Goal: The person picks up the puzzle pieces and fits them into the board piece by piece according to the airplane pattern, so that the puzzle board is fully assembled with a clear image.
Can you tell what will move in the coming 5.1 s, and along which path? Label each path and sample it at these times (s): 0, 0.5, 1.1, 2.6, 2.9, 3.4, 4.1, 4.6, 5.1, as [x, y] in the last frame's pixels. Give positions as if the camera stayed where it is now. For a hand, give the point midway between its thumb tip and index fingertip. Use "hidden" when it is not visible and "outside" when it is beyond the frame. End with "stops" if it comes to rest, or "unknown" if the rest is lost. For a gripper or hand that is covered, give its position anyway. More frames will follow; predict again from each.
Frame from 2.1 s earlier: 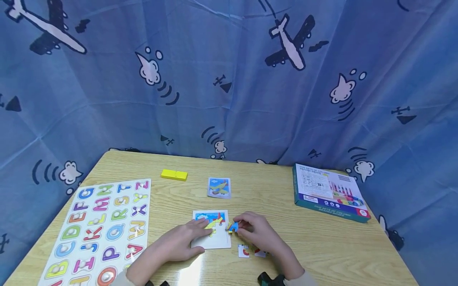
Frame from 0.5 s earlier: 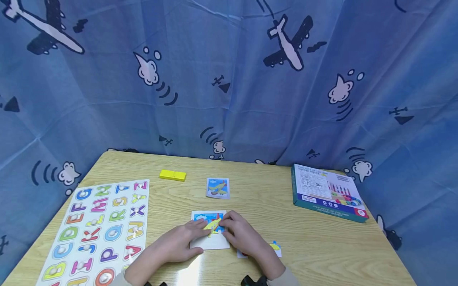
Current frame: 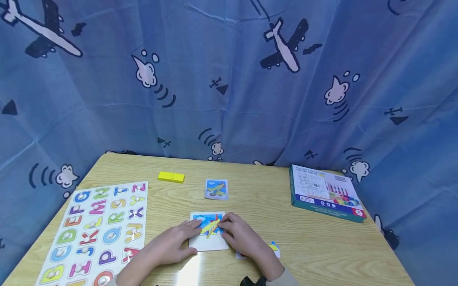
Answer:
white jigsaw piece with red mark: [239, 256] [239, 256] [241, 252] [207, 242] [201, 241] stops
right hand: [227, 227] [235, 231] [250, 249] [217, 240] [210, 239] stops

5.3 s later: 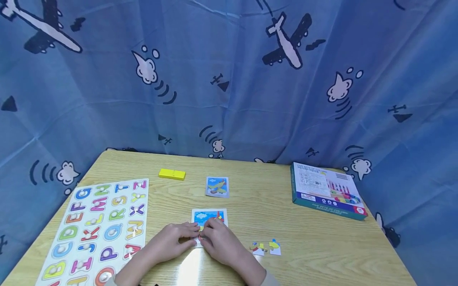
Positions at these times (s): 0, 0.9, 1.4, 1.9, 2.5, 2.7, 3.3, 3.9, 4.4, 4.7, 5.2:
yellow, red and white jigsaw piece: [258, 249] [258, 248] [258, 247] [258, 248] [244, 240] [233, 238] [209, 237] stops
right hand: [209, 237] [244, 234] [265, 246] [266, 248] [252, 239] [241, 237] [219, 234] stops

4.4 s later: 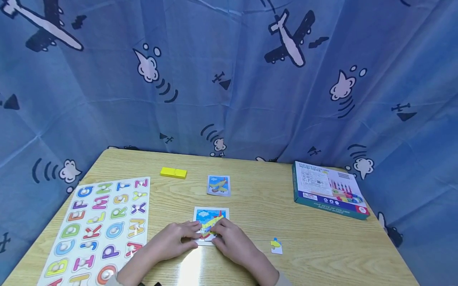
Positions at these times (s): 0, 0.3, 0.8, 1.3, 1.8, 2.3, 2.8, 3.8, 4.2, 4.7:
right hand: [219, 234] [219, 233] [219, 234] [219, 234] [219, 236] [220, 234] [220, 232] [222, 232] [245, 231] [281, 242]

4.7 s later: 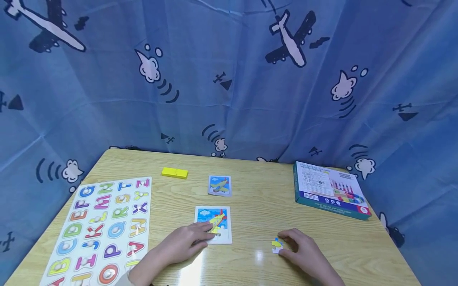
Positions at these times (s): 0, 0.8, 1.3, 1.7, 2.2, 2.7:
yellow and white jigsaw piece with blue tab: [277, 245] [269, 243] [232, 234] [222, 234] [222, 235] hidden
right hand: [282, 242] [276, 244] [241, 233] [230, 231] [229, 233] unknown

